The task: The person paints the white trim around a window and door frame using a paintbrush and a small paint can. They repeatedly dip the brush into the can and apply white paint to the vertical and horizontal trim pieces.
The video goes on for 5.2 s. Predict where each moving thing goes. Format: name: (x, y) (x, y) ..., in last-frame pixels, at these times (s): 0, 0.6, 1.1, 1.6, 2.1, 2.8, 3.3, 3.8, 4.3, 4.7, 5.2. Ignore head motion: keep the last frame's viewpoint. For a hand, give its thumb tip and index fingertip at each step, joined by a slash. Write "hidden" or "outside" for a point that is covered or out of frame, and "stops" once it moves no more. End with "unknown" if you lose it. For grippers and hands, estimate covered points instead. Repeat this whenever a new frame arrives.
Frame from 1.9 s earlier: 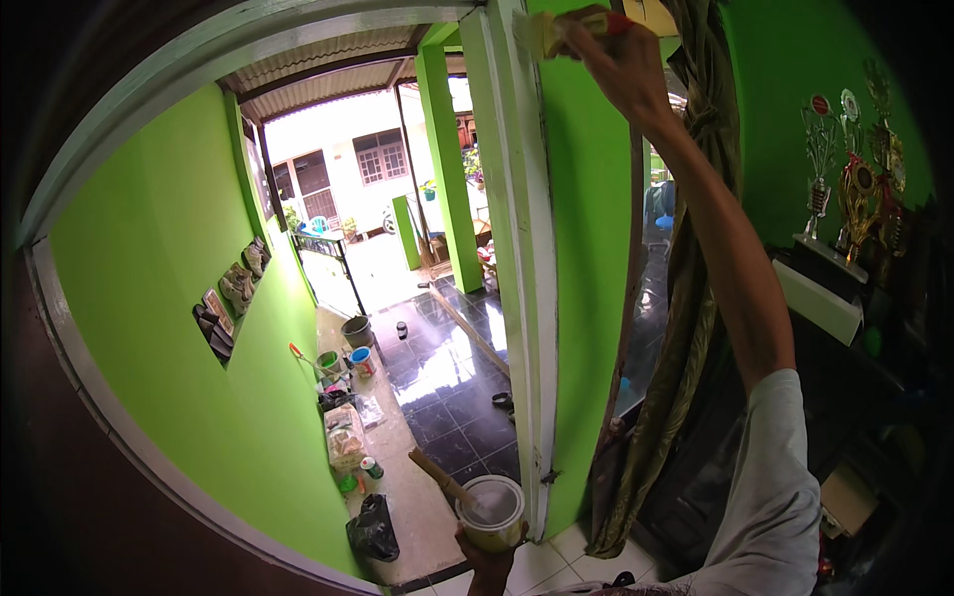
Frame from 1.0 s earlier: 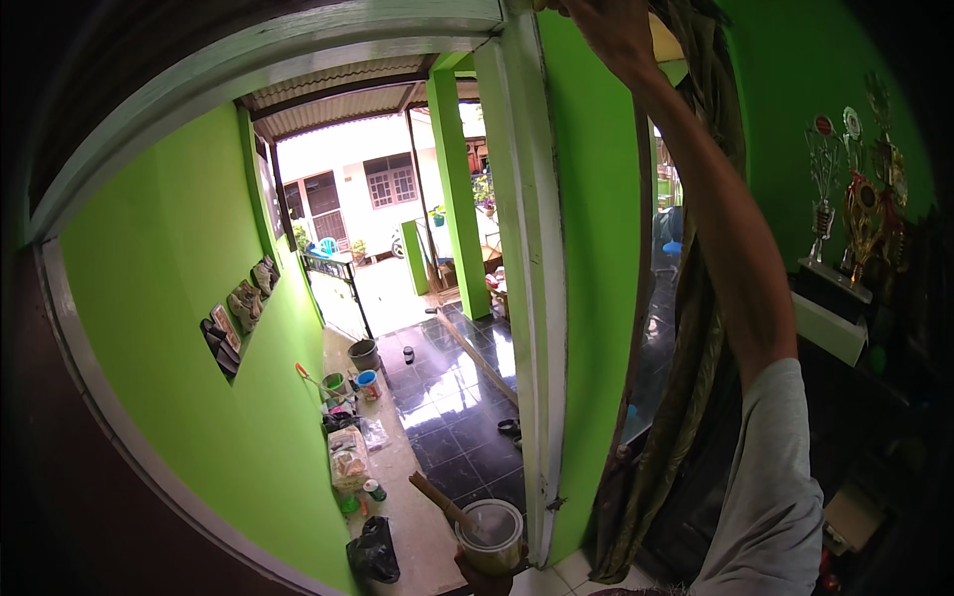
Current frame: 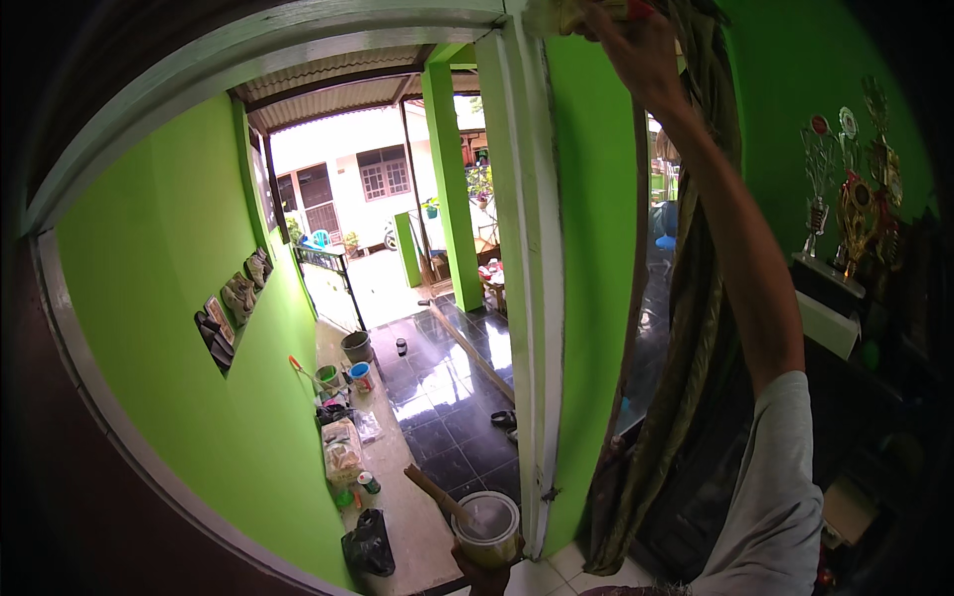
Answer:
wooden paintbrush with red tip: (578, 13) (586, 108) (610, 311) (599, 278) (581, 438) (569, 473) (563, 475) (560, 499) (568, 460) (571, 504) (579, 525)
small paint can with stir stick: (486, 527) (481, 532) (485, 532) (488, 536) (489, 544) (489, 561) (492, 581) outside (493, 594) (499, 586) (518, 569)
left hand: (459, 540)/(484, 517) (449, 541)/(476, 520) (453, 543)/(480, 520) (454, 547)/(484, 522) (455, 552)/(486, 531) (459, 569)/(485, 546) (462, 589)/(488, 566) outside/(484, 580) (467, 595)/(480, 578) (476, 589)/(487, 575) (502, 573)/(511, 562)
right hand: (582, 10)/(592, 33) (592, 112)/(590, 101) (615, 305)/(610, 293) (600, 294)/(602, 268) (587, 446)/(582, 430) (576, 489)/(568, 470) (566, 482)/(560, 470) (567, 511)/(560, 498) (570, 477)/(566, 462) (576, 512)/(578, 501) (589, 520)/(588, 517)

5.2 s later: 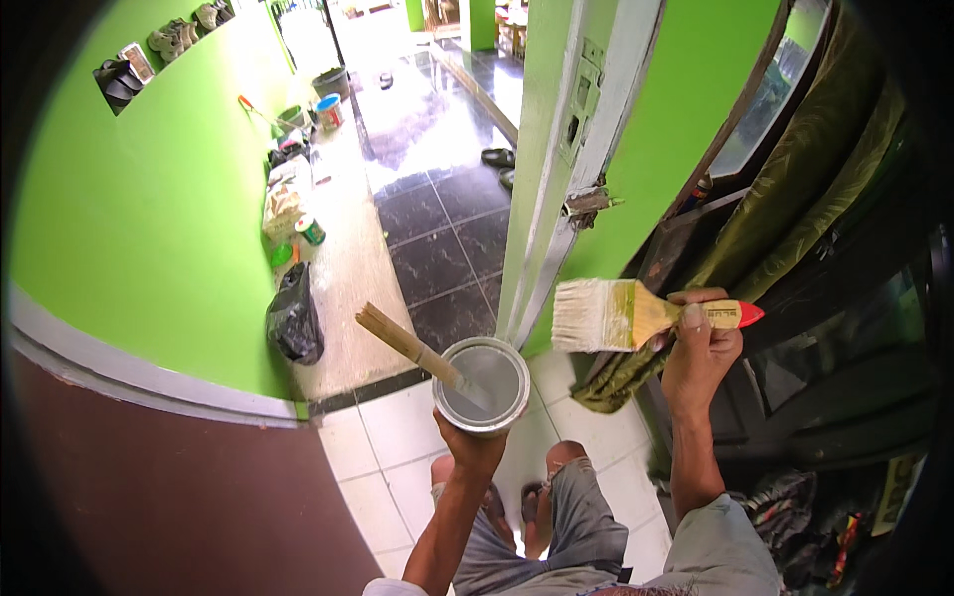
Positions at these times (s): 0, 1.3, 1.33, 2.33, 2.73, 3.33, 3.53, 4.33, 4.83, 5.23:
wooden paintbrush with red tip: (653, 314) hidden hidden hidden (591, 9) (534, 254) (528, 283) (553, 314) (516, 430) (516, 427)
small paint can with stir stick: (481, 386) (457, 438) (484, 430) (481, 426) (478, 436) (479, 429) (480, 430) (481, 420) (494, 420) (501, 422)
left hand: (450, 391)/(471, 368) (426, 451)/(441, 426) (435, 448)/(450, 423) (447, 438)/(469, 410) (472, 450)/(465, 419) (444, 441)/(468, 417) (445, 441)/(467, 417) (445, 432)/(467, 408) (451, 429)/(476, 408) (458, 429)/(482, 411)
right hand: (686, 305)/(677, 299) outside outside unknown

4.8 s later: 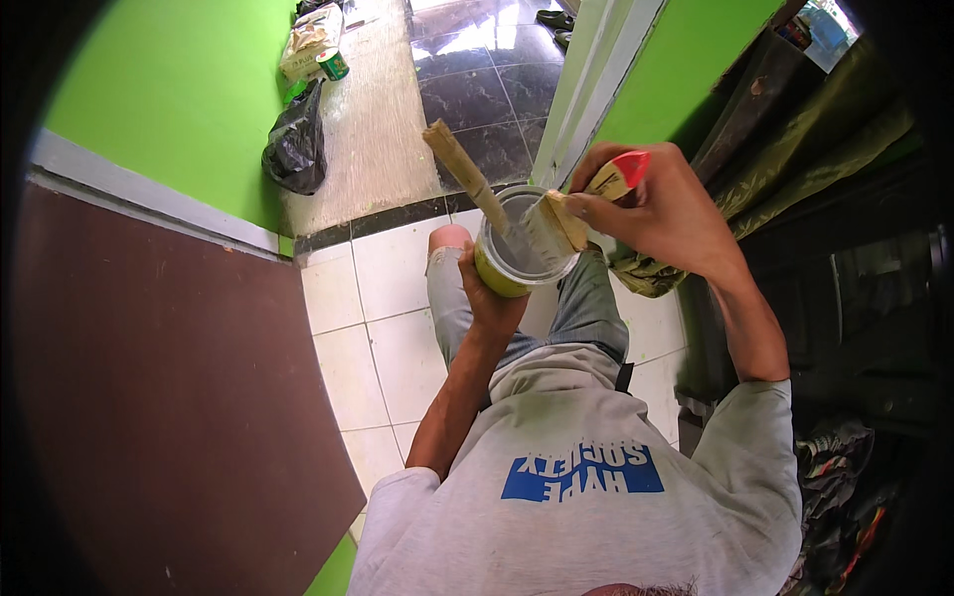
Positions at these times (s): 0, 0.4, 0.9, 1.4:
wooden paintbrush with red tip: (581, 206) (582, 202) (568, 223) (599, 209)
right hand: (574, 199)/(583, 193) (576, 199)/(579, 191) (561, 220)/(569, 210) (599, 196)/(604, 197)

